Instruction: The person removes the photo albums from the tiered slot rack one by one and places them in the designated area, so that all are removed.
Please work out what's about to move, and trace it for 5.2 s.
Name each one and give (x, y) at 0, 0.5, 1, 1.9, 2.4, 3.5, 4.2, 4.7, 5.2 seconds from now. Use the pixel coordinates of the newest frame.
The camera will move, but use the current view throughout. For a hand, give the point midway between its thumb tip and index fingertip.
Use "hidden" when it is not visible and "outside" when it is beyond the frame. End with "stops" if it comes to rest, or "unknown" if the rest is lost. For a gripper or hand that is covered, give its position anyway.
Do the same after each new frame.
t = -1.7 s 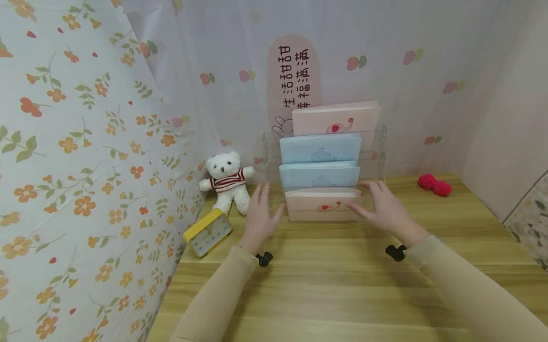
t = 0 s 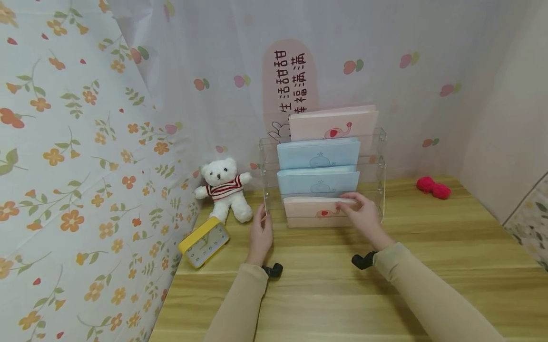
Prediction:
pink elephant photo album: (322, 212) (321, 210) (322, 201) (331, 240) (331, 251) (333, 282) stops
right hand: (342, 200) (343, 197) (350, 191) (353, 222) (349, 230) (348, 260) (349, 268) (349, 268) (351, 232)

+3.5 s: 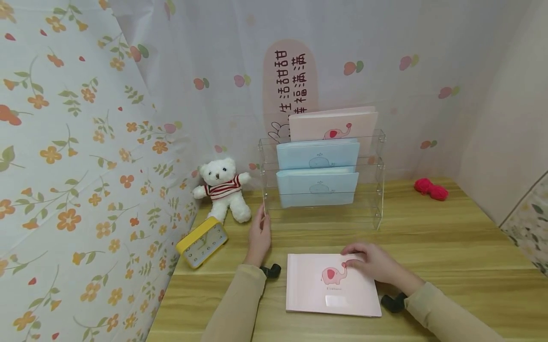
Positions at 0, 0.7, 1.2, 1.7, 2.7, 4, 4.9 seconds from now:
blue whale photo album: (318, 188) (318, 188) (318, 188) (318, 188) (318, 188) (316, 188) (332, 195)
right hand: (346, 260) (348, 269) (347, 269) (350, 233) (348, 169) (337, 178) (361, 189)

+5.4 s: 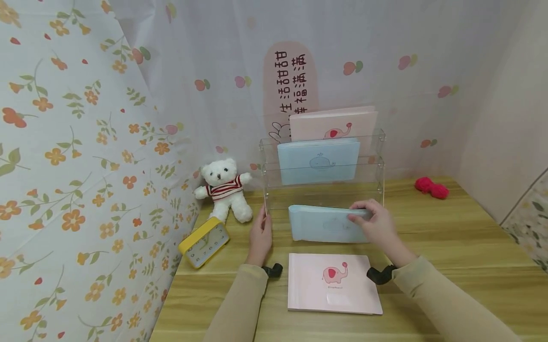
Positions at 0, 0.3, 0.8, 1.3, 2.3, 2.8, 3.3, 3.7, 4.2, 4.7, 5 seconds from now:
blue whale photo album: (330, 224) (331, 227) (333, 230) (333, 244) (333, 255) stops
right hand: (353, 214) (352, 216) (351, 214) (350, 225) (346, 236) (346, 237) (347, 236) (349, 224) (355, 181) (354, 146) (349, 142)

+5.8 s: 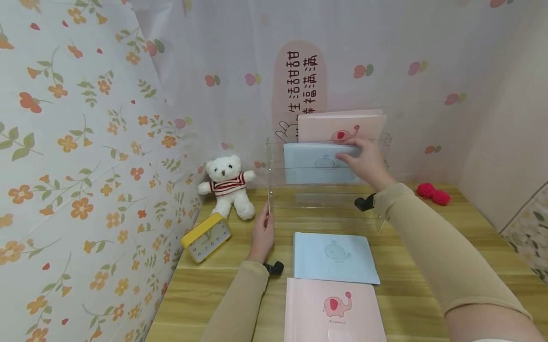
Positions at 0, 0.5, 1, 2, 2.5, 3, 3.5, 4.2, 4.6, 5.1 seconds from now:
blue whale photo album: (324, 163) (324, 158) (342, 149) (437, 203) (449, 208) (420, 204) (413, 205) (406, 205) (404, 208) (404, 211)
right hand: (343, 150) (345, 145) (375, 143) (480, 217) (489, 223) (449, 207) (440, 203) (433, 201) (434, 210) (433, 217)

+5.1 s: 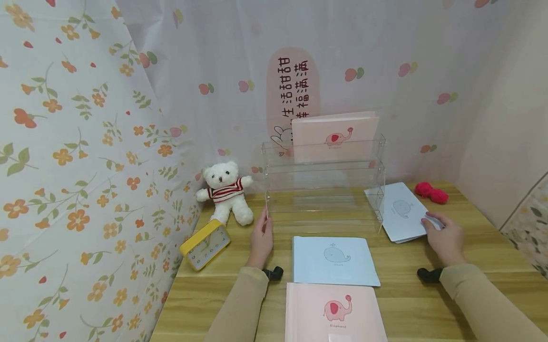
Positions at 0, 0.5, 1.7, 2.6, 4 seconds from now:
pink elephant photo album: (334, 138) (334, 138) (334, 138) (334, 138) (335, 126)
right hand: (431, 216) (429, 223) (395, 144) (354, 115) (359, 112)

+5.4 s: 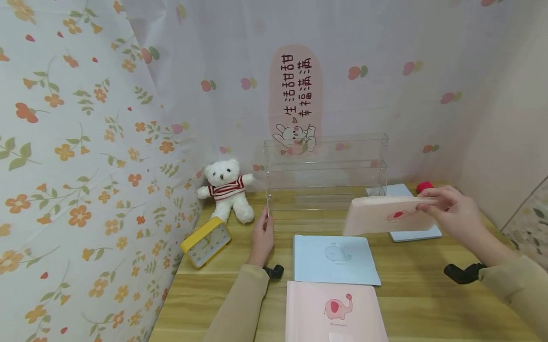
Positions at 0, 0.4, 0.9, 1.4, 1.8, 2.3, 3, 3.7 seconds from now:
pink elephant photo album: (393, 216) (413, 244) (427, 253) (429, 258) (431, 264) (432, 269) (432, 274) (430, 275)
right hand: (424, 204) (442, 227) (453, 233) (451, 236) (445, 239) (444, 243) (442, 248) (443, 254)

